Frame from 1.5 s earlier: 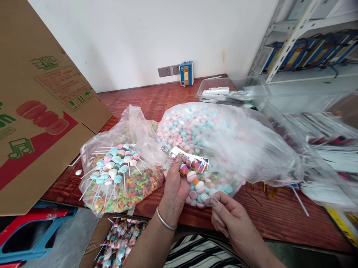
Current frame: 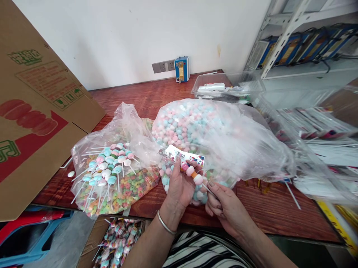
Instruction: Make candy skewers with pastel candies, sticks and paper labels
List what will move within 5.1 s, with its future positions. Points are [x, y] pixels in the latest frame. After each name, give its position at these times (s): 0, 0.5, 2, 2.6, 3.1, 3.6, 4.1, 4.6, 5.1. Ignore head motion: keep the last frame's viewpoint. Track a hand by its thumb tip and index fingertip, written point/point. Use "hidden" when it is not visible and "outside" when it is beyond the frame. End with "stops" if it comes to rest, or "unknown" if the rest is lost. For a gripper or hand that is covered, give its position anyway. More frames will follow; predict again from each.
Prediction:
left hand: [180, 158]/[190, 162] [180, 155]/[186, 159] [182, 156]/[193, 165] [182, 154]/[187, 159] [185, 155]/[191, 163] [189, 156]/[190, 153] [184, 152]/[187, 157] [191, 156]/[193, 161] [191, 155]/[190, 159]
right hand: [208, 181]/[202, 193] [204, 195]/[199, 188] [211, 182]/[207, 191] [208, 192]/[206, 194] [207, 186]/[203, 196] [208, 187]/[204, 189] [207, 187]/[203, 199] [207, 186]/[203, 196] [206, 195]/[199, 189]

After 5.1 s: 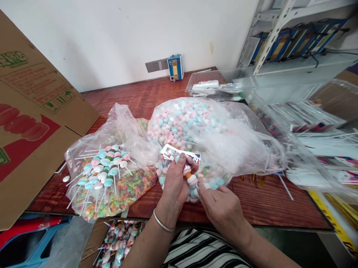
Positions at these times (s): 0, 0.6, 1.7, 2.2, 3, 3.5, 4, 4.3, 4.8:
pastel candy skewer with printed clear sleeve: [188, 174] [190, 169] [192, 171] [192, 173] [192, 172] [193, 172] [188, 175] [193, 169] [190, 157]
stack of printed barcode label wrappers: [181, 155] [180, 155] [178, 155] [179, 155] [179, 155] [179, 155] [177, 157] [178, 154] [176, 148]
left hand: [186, 154]/[185, 157] [177, 148]/[181, 147] [176, 149]/[182, 154] [175, 149]/[186, 153] [178, 152]/[185, 153] [182, 153]/[189, 160] [173, 149]/[179, 148] [185, 150]/[193, 156] [181, 141]/[186, 144]
right hand: [202, 192]/[195, 186] [202, 179]/[198, 187] [205, 180]/[203, 189] [209, 181]/[207, 191] [204, 188]/[201, 190] [205, 184]/[204, 192] [201, 192]/[198, 193] [202, 184]/[200, 188] [199, 174]/[197, 180]

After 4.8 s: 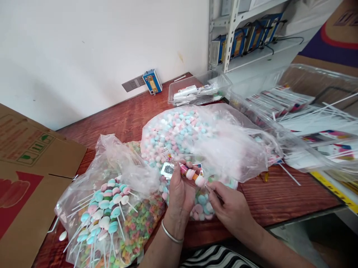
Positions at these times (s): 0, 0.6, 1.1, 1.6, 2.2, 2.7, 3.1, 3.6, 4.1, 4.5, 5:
pastel candy skewer with printed clear sleeve: [192, 175] [194, 173] [200, 172] [199, 172] [197, 169] [198, 173] [194, 169] [196, 167] [198, 169] [197, 172] [201, 171]
left hand: [178, 161]/[184, 163] [176, 158]/[181, 151] [185, 154]/[188, 157] [186, 155]/[192, 159] [188, 154]/[191, 151] [177, 153]/[192, 155] [183, 151]/[186, 148] [189, 156]/[191, 150] [192, 151]/[195, 155] [188, 153]/[192, 147] [194, 152]/[197, 155]
right hand: [206, 190]/[207, 198] [212, 184]/[213, 190] [219, 186]/[216, 188] [214, 185]/[212, 187] [211, 180]/[210, 185] [214, 183]/[215, 193] [213, 182]/[210, 182] [216, 176]/[215, 184] [214, 185]/[216, 192] [217, 190]/[216, 201] [213, 187]/[215, 196]

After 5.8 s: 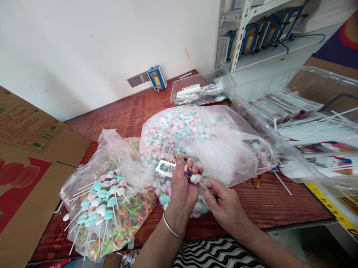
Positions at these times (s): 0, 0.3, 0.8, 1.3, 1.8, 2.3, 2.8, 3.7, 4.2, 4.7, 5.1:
pastel candy skewer with printed clear sleeve: [190, 173] [188, 168] [194, 176] [200, 166] [191, 164] [189, 173] [193, 172] [193, 165] [195, 169] [188, 169] [191, 167]
left hand: [180, 155]/[186, 158] [178, 155]/[184, 151] [190, 158]/[195, 159] [203, 173]/[192, 157] [198, 168]/[190, 159] [179, 153]/[183, 150] [189, 154]/[189, 158] [196, 162]/[201, 160] [194, 159]/[201, 165] [178, 148]/[181, 152] [182, 153]/[188, 152]
right hand: [204, 188]/[203, 195] [205, 184]/[204, 194] [204, 182]/[201, 179] [205, 177]/[205, 183] [207, 188]/[202, 183] [207, 187]/[203, 201] [206, 186]/[203, 182] [206, 182]/[207, 193] [207, 181]/[205, 189] [202, 194]/[201, 201] [208, 187]/[205, 193]

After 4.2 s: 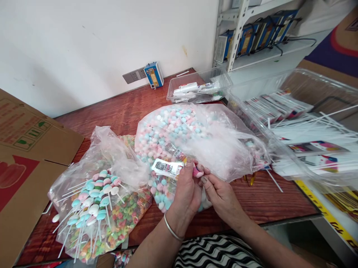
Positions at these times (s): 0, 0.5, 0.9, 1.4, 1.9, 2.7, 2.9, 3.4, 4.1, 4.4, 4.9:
pastel candy skewer with printed clear sleeve: [191, 167] [184, 168] [187, 165] [189, 166] [189, 168] [192, 167] [194, 170] [197, 168] [186, 170] [194, 157] [188, 160]
left hand: [191, 158]/[197, 163] [174, 146]/[177, 150] [178, 152]/[184, 151] [178, 151]/[188, 153] [185, 148]/[187, 152] [183, 152]/[188, 149] [188, 152]/[189, 151] [192, 157]/[196, 155] [180, 148]/[180, 152] [199, 165]/[194, 157] [192, 174]/[193, 171]
right hand: [203, 179]/[201, 187] [198, 192]/[196, 199] [204, 185]/[201, 191] [203, 179]/[201, 189] [200, 185]/[199, 184] [202, 177]/[200, 181] [202, 180]/[202, 182] [201, 174]/[205, 183] [199, 188]/[201, 200] [204, 177]/[200, 184] [193, 180]/[195, 190]

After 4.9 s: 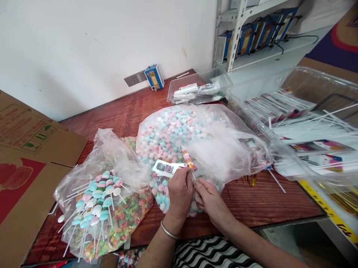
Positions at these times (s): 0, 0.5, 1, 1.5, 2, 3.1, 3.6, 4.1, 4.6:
pastel candy skewer with printed clear sleeve: [189, 161] [191, 162] [186, 160] [185, 162] [185, 162] [185, 169] [188, 175] [184, 168] [183, 171]
left hand: [192, 174]/[193, 171] [194, 177]/[199, 177] [188, 175]/[189, 174] [187, 175]/[188, 175] [188, 175]/[182, 166] [189, 180]/[188, 178] [182, 167]/[185, 165] [188, 180]/[187, 170] [187, 181]/[185, 171]
right hand: [193, 181]/[196, 190] [194, 173]/[192, 165] [192, 173]/[188, 168] [190, 174]/[190, 173] [193, 175]/[193, 179] [190, 176]/[193, 173] [188, 178]/[190, 181] [194, 175]/[190, 172] [193, 180]/[185, 172]

